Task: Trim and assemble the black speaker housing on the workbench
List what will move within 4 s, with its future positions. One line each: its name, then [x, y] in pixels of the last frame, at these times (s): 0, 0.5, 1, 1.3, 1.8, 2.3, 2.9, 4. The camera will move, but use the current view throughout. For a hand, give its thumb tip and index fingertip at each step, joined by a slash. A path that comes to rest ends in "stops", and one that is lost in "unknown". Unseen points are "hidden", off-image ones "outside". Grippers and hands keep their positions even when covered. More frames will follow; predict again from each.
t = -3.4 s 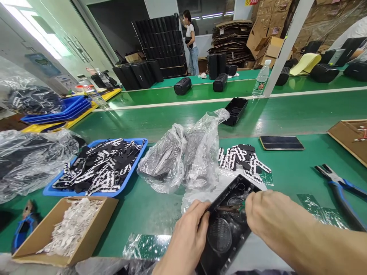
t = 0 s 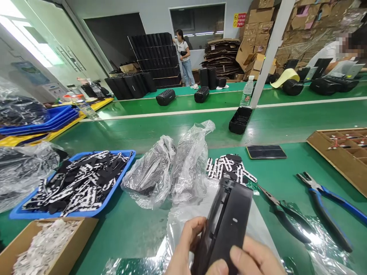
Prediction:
black speaker housing: hidden hidden [224, 235] [219, 236] [231, 238] [232, 236] [229, 233] [229, 232]

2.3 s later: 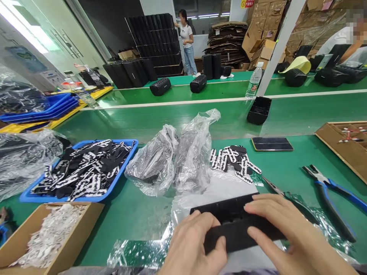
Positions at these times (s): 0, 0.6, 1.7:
left hand: [218, 240]/[217, 243] [213, 239]/[216, 239] [224, 220]/[213, 239]

